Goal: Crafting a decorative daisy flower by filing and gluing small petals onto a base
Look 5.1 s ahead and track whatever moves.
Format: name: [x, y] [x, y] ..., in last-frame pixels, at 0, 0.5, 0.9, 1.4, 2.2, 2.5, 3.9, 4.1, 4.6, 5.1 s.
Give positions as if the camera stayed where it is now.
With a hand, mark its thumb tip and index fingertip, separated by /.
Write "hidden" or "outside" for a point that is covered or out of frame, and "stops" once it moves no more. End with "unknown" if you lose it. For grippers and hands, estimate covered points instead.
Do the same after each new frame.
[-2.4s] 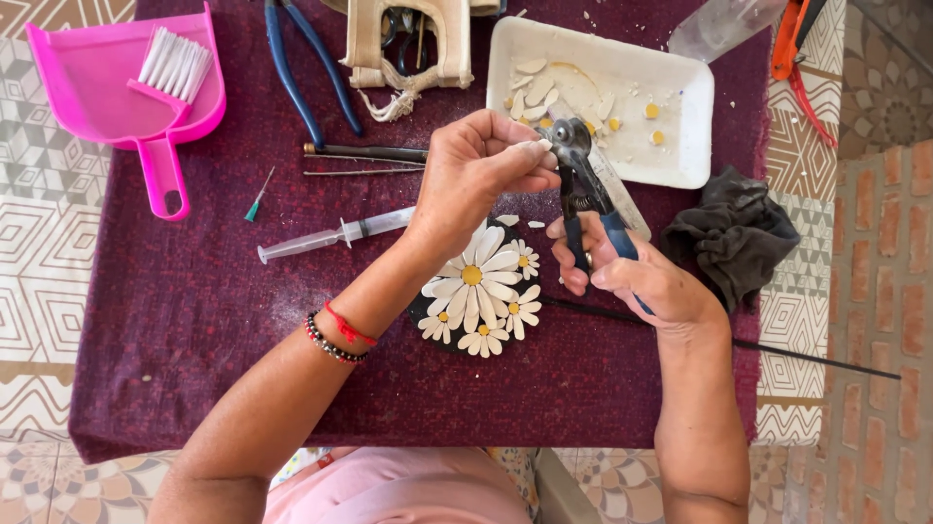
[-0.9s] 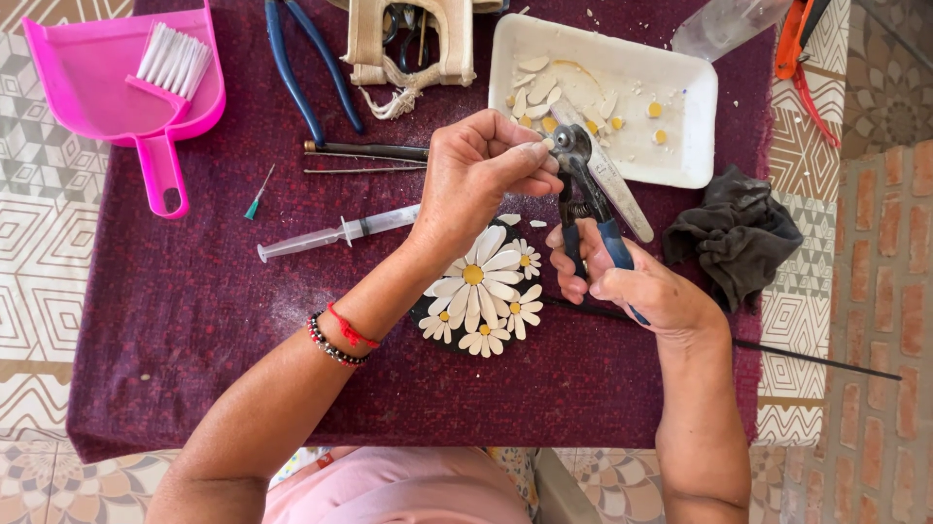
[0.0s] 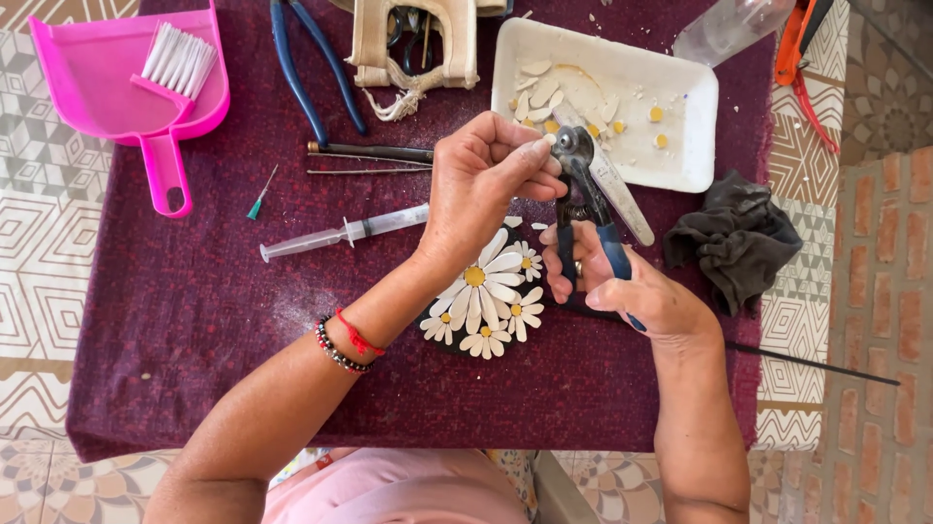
small white petal piece: [551, 138] [550, 141] [556, 139] [556, 139] [555, 141] [553, 141] [556, 143] [556, 144] [557, 145] [567, 150]
left hand: [545, 142]/[544, 142] [544, 147]/[546, 144] [548, 146]/[550, 140] [549, 148]/[549, 143] [546, 148]/[549, 146] [542, 148]/[546, 147] [549, 151]/[552, 149] [548, 152]/[551, 150] [548, 154]/[553, 151] [559, 154]/[564, 150]
right hand: [590, 308]/[547, 241] [582, 309]/[546, 253] [586, 291]/[559, 254] [593, 308]/[547, 242] [587, 311]/[543, 249] [585, 313]/[539, 247] [592, 313]/[547, 247] [592, 315]/[546, 244] [586, 313]/[552, 259] [609, 308]/[562, 257]

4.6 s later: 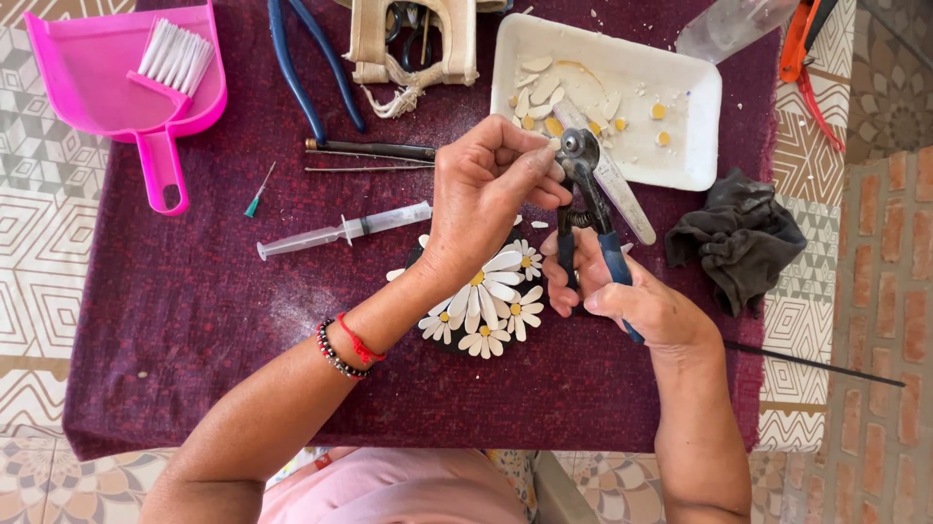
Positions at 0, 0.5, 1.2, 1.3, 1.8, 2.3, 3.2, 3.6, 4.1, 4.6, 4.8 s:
blue-handled wheeled tile nippers: [588, 204] [601, 203] [602, 206] [602, 207] [599, 208] [655, 174] [596, 202] [593, 201] stops
left hand: [546, 151]/[551, 149] [557, 152]/[562, 148] [560, 154]/[567, 152] [560, 154]/[567, 152] [558, 161]/[564, 157] [560, 154]/[578, 129] [552, 156]/[551, 142] stops
right hand: [585, 313]/[550, 259] [608, 308]/[561, 257] [615, 320]/[553, 236] [613, 318]/[553, 237] [594, 290]/[586, 281] [644, 242]/[605, 205] [594, 300]/[558, 247] [592, 303]/[557, 245] [582, 299]/[564, 268] [593, 307]/[554, 246] [588, 306]/[554, 249]

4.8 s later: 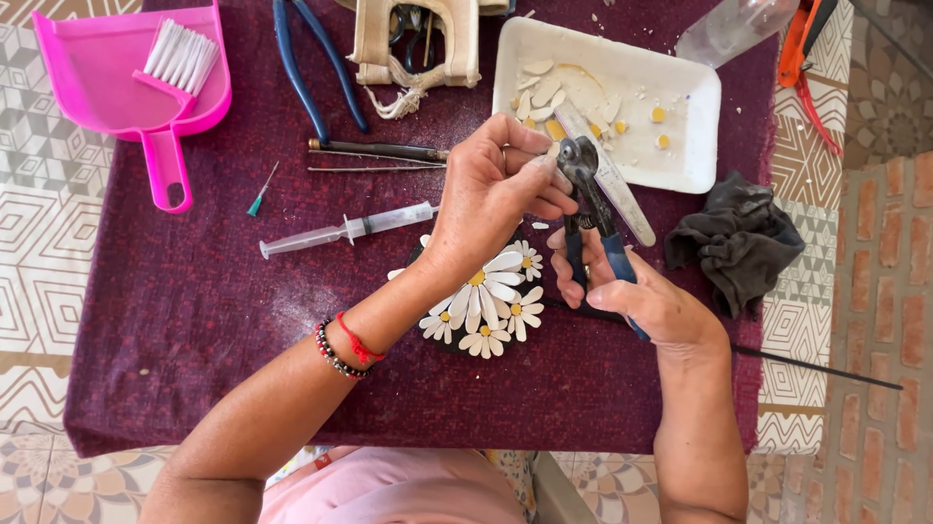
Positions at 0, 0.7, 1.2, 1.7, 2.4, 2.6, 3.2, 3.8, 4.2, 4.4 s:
blue-handled wheeled tile nippers: [590, 208] [599, 208] [620, 199] [620, 193] [607, 198] [609, 198] [600, 206] [592, 209] [660, 176] [697, 158]
small white petal piece: [554, 150] [563, 168] [570, 154] [564, 145] [556, 143] [563, 140] [559, 150] [554, 155] [566, 146] [570, 145]
left hand: [548, 164]/[550, 151] [558, 177]/[564, 164] [564, 166]/[573, 144] [558, 149]/[562, 142] [564, 153]/[563, 137] [559, 145]/[564, 134] [563, 162]/[560, 140] [561, 166]/[559, 146] [570, 163]/[566, 127] [573, 164]/[574, 139]
right hand: [589, 307]/[555, 251] [577, 295]/[597, 289] [607, 292]/[567, 243] [609, 281]/[571, 230] [603, 289]/[565, 238] [601, 286]/[566, 237] [601, 299]/[558, 240] [582, 298]/[574, 279] [613, 240]/[616, 216] [643, 203]/[722, 151]

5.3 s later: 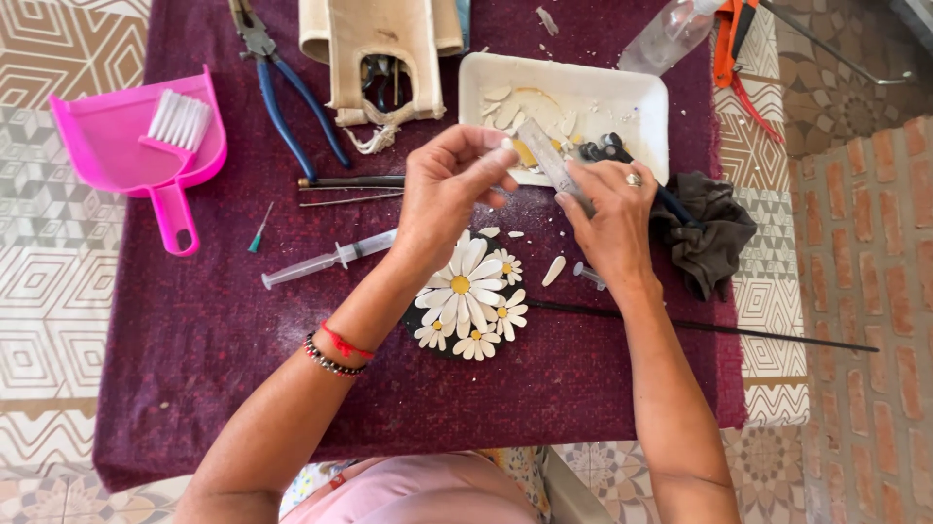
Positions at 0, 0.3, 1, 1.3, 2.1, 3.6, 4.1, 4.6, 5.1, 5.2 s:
flat nail file: [553, 164] [587, 136] [593, 173] [578, 173] [549, 183] [537, 180] [526, 176] [530, 181] [519, 177] [524, 166]
small white petal piece: [507, 144] [514, 153] [526, 168] [519, 162] [523, 178] [527, 175] [521, 174] [526, 180] [518, 174] hidden
left hand: [511, 153]/[510, 140] [519, 163]/[520, 147] [533, 176]/[523, 157] [526, 172]/[521, 159] [532, 181]/[524, 172] [531, 185]/[524, 177] [531, 186]/[526, 177] [529, 189]/[523, 179] [527, 187]/[522, 175] [535, 195]/[530, 183]
right hand: [560, 196]/[569, 162] [580, 163]/[580, 140] [572, 207]/[566, 172] [575, 207]/[571, 173] [555, 211]/[550, 178] [544, 216]/[543, 188] [544, 211]/[540, 180] [543, 214]/[541, 187] stops

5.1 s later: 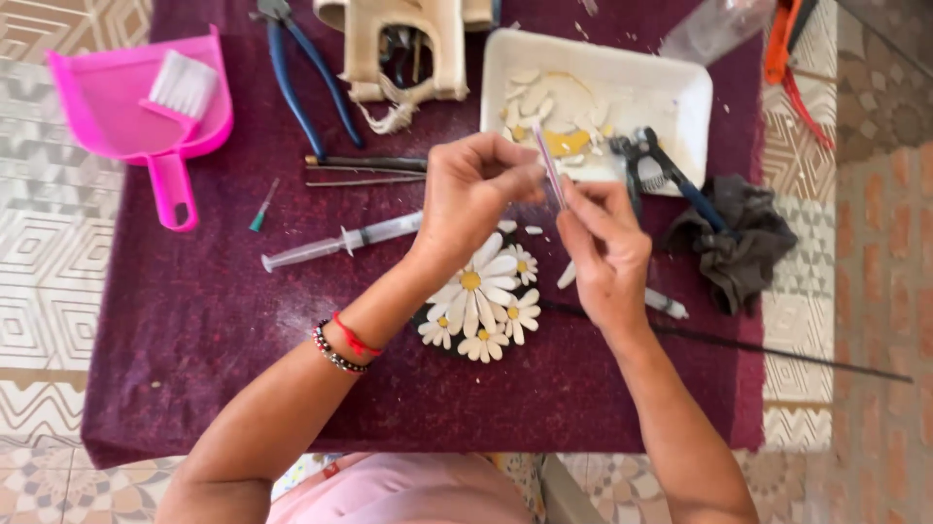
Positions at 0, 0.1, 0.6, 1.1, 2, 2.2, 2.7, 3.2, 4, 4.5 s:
flat nail file: [554, 175] [561, 162] [559, 170] [558, 170] [596, 174] [587, 173] [575, 174] [562, 178] stops
small white petal piece: [542, 163] hidden hidden hidden [549, 147] [544, 144] [549, 159] [558, 185] [552, 178] [549, 174]
left hand: [552, 179]/[547, 164] [559, 187]/[556, 174] [554, 179]/[550, 167] [553, 180]/[549, 168] [549, 160]/[545, 136] [546, 160]/[544, 130] [554, 169]/[546, 148] [559, 189]/[528, 137] [561, 191]/[528, 139] [550, 180]/[512, 131]
right hand: [561, 206]/[560, 178] [560, 207]/[560, 178] [562, 211]/[562, 181] [563, 208]/[560, 176] [602, 201]/[606, 163] [595, 204]/[597, 167] [589, 208]/[589, 171] [575, 213]/[573, 179] stops

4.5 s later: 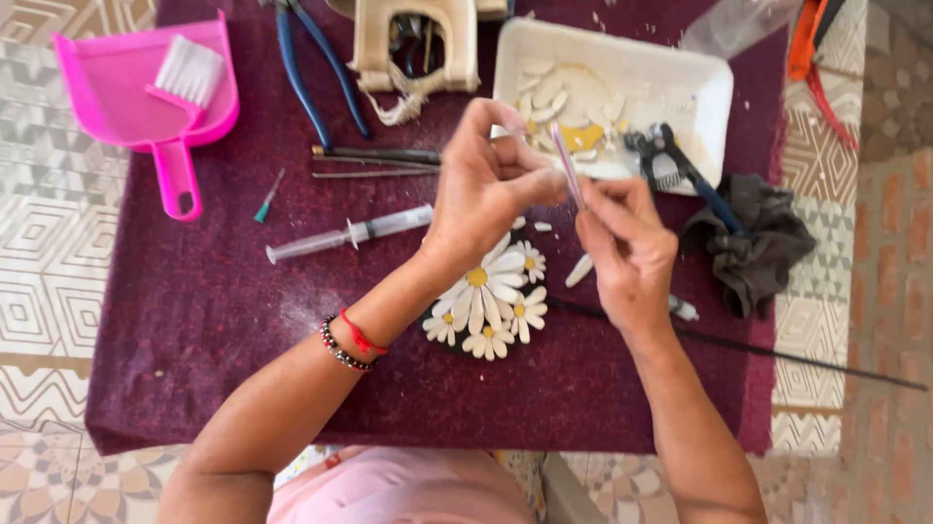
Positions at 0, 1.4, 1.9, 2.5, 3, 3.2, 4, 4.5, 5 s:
flat nail file: [570, 175] [617, 168] [620, 165] [610, 175] [578, 199] [579, 199] [576, 204] [578, 206] [570, 206]
small white petal piece: [560, 176] [543, 138] [552, 143] [570, 160] [572, 206] [572, 205] [578, 219] [572, 212] [580, 221]
left hand: [561, 183]/[523, 131] [544, 142]/[546, 127] [552, 149]/[558, 129] [565, 169]/[568, 152] [559, 215]/[552, 114] [558, 220]/[555, 107] [566, 226]/[555, 121] [560, 223]/[554, 124] [570, 228]/[562, 131]
right hand: [580, 219]/[580, 183] [622, 204]/[629, 166] [626, 204]/[633, 167] [621, 206]/[620, 175] [603, 224]/[593, 201] [604, 227]/[593, 202] [600, 231]/[592, 210] [599, 229]/[587, 208] [594, 231]/[583, 207]

